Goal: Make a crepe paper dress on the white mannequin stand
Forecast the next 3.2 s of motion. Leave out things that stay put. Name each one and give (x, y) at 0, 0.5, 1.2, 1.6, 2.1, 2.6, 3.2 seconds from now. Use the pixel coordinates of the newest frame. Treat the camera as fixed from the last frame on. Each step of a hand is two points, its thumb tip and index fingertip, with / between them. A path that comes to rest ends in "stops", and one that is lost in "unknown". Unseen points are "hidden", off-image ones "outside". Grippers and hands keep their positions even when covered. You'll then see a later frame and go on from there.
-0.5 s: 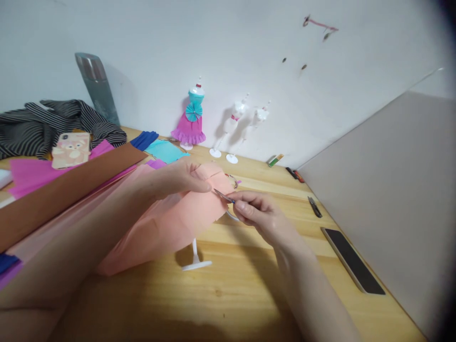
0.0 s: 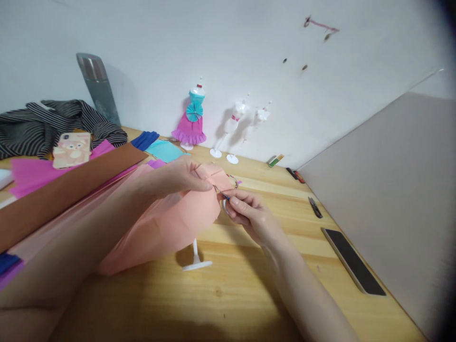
left hand: (209, 191)/(207, 194) (209, 191)/(201, 195) (210, 194)/(198, 194) (212, 198)/(204, 200) (216, 197)/(206, 198) (211, 189)/(197, 189) (211, 190)/(192, 185)

